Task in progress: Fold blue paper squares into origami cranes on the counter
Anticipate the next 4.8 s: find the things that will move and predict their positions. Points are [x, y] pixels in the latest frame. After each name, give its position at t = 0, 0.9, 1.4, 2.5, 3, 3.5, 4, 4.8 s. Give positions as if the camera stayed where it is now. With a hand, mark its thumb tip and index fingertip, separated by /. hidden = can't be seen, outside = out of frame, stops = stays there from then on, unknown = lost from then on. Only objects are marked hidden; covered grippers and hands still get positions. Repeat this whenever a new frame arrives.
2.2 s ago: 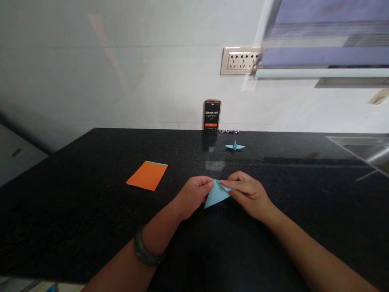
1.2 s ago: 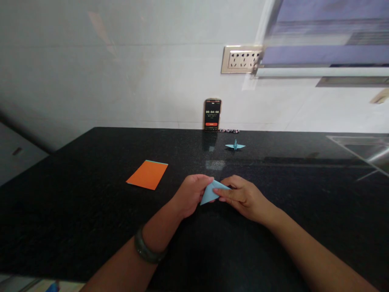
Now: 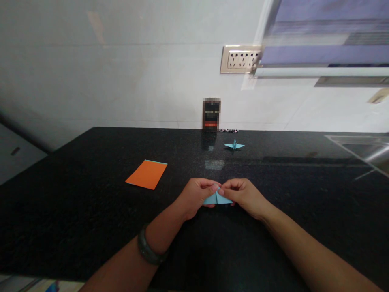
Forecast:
light blue folded paper: [217, 198] [219, 197] [219, 197] [218, 202] [216, 200] [214, 197] [214, 198] [213, 189]
left hand: [220, 186]/[222, 186] [223, 191]/[222, 190] [219, 188]/[221, 189] [222, 188]/[218, 194] [218, 187]/[216, 191] [218, 184]/[215, 188] [218, 185]/[216, 189] [212, 176]/[209, 181]
right hand: [219, 190]/[222, 196] [221, 192]/[225, 195] [222, 195]/[226, 196] [219, 197]/[225, 199] [219, 195]/[222, 197] [217, 195]/[222, 200] [217, 196]/[223, 200] [228, 181]/[228, 185]

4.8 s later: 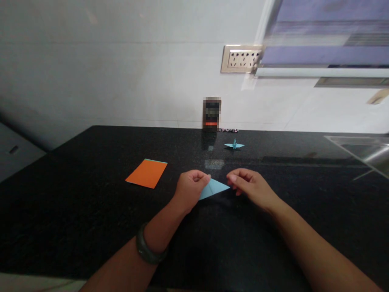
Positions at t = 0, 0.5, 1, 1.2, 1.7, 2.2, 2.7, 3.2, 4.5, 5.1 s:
light blue folded paper: [212, 188] [209, 186] [213, 183] [217, 187] [216, 187] [215, 185] [226, 185] [227, 192] [225, 182] [224, 184]
left hand: [211, 175]/[208, 181] [209, 174]/[207, 180] [210, 174]/[208, 181] [214, 178]/[213, 184] [214, 180]/[218, 187] [213, 178]/[214, 184] [216, 179]/[217, 182] [221, 180]/[222, 191] [226, 188]/[226, 194] [227, 188]/[224, 191]
right hand: [227, 180]/[228, 184] [218, 186]/[223, 192] [222, 184]/[219, 182] [219, 187]/[219, 186] [219, 186]/[219, 186] [215, 196]/[218, 189] [219, 187]/[219, 181] [224, 188]/[220, 189] [223, 181]/[222, 185] [227, 176]/[226, 187]

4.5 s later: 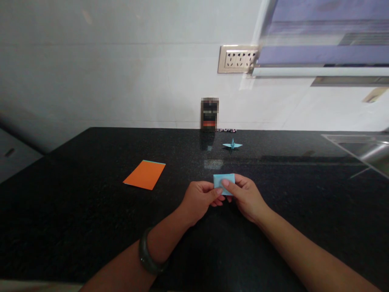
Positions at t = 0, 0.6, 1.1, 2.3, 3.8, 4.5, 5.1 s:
light blue folded paper: [224, 183] [223, 185] [219, 189] [219, 178] [217, 186] [218, 188] [216, 191]
left hand: [224, 190]/[225, 196] [225, 190]/[223, 192] [211, 176]/[215, 194] [221, 186]/[217, 196] [214, 179]/[216, 181] [214, 181]/[218, 181] [212, 184]/[216, 184]
right hand: [221, 183]/[221, 187] [225, 178]/[225, 189] [224, 181]/[226, 195] [230, 175]/[228, 172] [223, 183]/[219, 180] [226, 184]/[218, 181] [225, 195]/[214, 193]

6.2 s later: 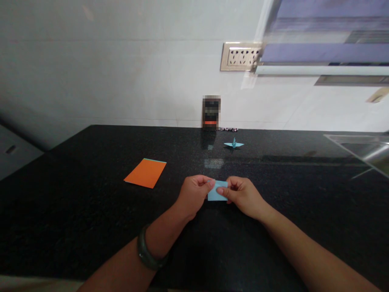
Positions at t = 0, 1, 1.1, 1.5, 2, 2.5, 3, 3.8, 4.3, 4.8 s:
light blue folded paper: [217, 191] [217, 184] [214, 182] [215, 182] [215, 182] [216, 182] [220, 180] [219, 184] [220, 183] [217, 181]
left hand: [218, 182]/[217, 184] [218, 183]/[220, 187] [215, 180]/[217, 184] [216, 181]/[218, 183] [215, 181]/[218, 183] [218, 182]/[221, 184] [222, 186]/[226, 184] [222, 187]/[225, 188] [215, 176]/[217, 183] [215, 175]/[217, 184]
right hand: [217, 189]/[228, 195] [227, 180]/[223, 176] [228, 183]/[224, 176] [225, 190]/[221, 184] [225, 192]/[220, 184] [225, 186]/[221, 186] [226, 178]/[225, 183] [221, 180]/[224, 184] [221, 184]/[225, 189] [219, 181]/[223, 189]

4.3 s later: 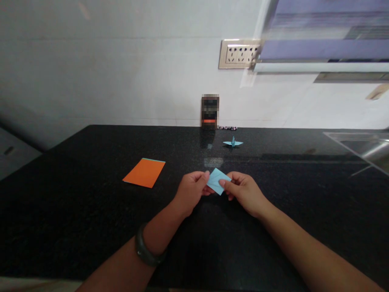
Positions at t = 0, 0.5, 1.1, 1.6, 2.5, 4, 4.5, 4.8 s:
light blue folded paper: [218, 181] [215, 179] [217, 180] [214, 176] [216, 183] [211, 189] stops
left hand: [213, 174]/[216, 181] [213, 172]/[215, 181] [215, 176]/[216, 182] [207, 167]/[213, 177] [214, 177]/[213, 175] [214, 177]/[213, 179] [210, 171]/[211, 180] [214, 175]/[211, 180]
right hand: [219, 182]/[224, 187] [217, 179]/[222, 187] [218, 176]/[217, 187] [225, 184]/[218, 182] [220, 180]/[223, 180] [215, 185]/[217, 185] [214, 185]/[219, 192] [214, 186]/[218, 192]

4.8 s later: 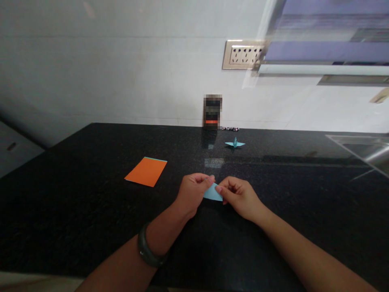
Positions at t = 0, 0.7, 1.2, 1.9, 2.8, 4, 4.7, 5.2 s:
light blue folded paper: [213, 192] [217, 182] [222, 175] [219, 182] [216, 188] [223, 194] [220, 187] [226, 179]
left hand: [217, 176]/[214, 181] [215, 178]/[215, 175] [219, 179]/[220, 173] [215, 185]/[217, 175] [216, 177]/[218, 182] [226, 193]/[227, 189] [221, 181]/[222, 185] [226, 188]/[220, 188]
right hand: [217, 187]/[220, 193] [220, 194]/[216, 189] [225, 179]/[223, 183] [219, 184]/[222, 179] [213, 192]/[219, 200] [222, 178]/[224, 186] [220, 185]/[225, 194] [225, 181]/[227, 182]

